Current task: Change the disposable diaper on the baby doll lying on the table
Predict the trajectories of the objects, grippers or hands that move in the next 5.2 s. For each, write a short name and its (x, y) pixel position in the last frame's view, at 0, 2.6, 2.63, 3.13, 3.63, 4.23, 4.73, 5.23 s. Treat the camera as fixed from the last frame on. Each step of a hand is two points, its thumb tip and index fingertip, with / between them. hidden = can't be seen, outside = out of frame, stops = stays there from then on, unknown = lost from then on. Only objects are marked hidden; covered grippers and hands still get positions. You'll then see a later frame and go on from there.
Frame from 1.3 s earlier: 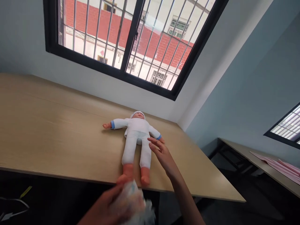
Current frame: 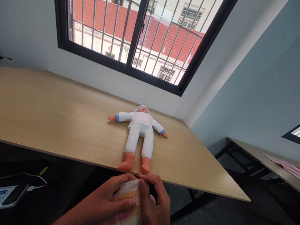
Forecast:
baby doll in white outfit: (141, 126) (136, 122) (137, 122) (138, 120) (140, 112) (142, 113) (142, 121) (141, 121)
white disposable diaper: (131, 201) (161, 161) (164, 159) (172, 139) (173, 147) (132, 145) (136, 145) (136, 145)
left hand: (139, 199)/(140, 185) (126, 141)/(138, 148) (126, 141)/(138, 148) (127, 121)/(143, 128) (139, 99)/(149, 96) (142, 92)/(152, 95) (138, 125)/(154, 133) (142, 132)/(153, 142)
right hand: (142, 182)/(139, 181) (174, 137)/(171, 139) (177, 133)/(174, 136) (182, 147)/(176, 146) (181, 164)/(172, 155) (138, 164)/(128, 149) (137, 157)/(133, 150) (137, 157)/(134, 150)

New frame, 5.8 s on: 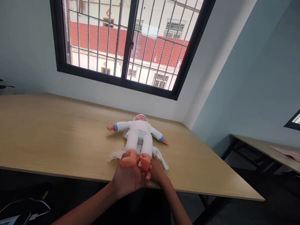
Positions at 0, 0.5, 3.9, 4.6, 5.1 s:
left hand: (134, 152)/(145, 161) (130, 161)/(142, 167) (127, 167)/(144, 168) (131, 160)/(133, 162) unknown
right hand: (139, 168)/(136, 160) (143, 170)/(141, 157) (196, 223)/outside (159, 170)/(158, 169) (155, 157)/(147, 152)

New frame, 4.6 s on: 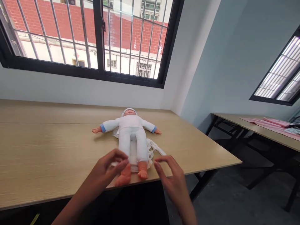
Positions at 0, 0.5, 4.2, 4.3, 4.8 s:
white disposable diaper: (134, 154) (134, 154) (132, 127) (132, 127) (132, 131)
right hand: (157, 165)/(156, 163) (150, 150)/(142, 147) (144, 125)/(145, 128) (144, 125)/(146, 128) (143, 127)/(145, 130)

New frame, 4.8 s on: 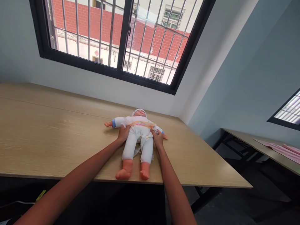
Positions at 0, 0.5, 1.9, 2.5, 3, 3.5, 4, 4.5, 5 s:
left hand: (131, 125)/(131, 126) (130, 124)/(129, 126) (131, 123)/(134, 121) (156, 134)/(155, 139) (156, 135)/(155, 138) (157, 137)/(152, 142) (153, 140)/(155, 138) (154, 137)/(155, 138) (155, 138)/(153, 141)
right hand: (151, 129)/(153, 133) (160, 129)/(158, 131) unknown

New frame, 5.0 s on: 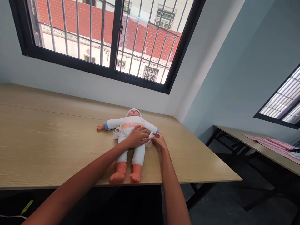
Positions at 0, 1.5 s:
left hand: (150, 138)/(149, 141) (153, 144)/(156, 139)

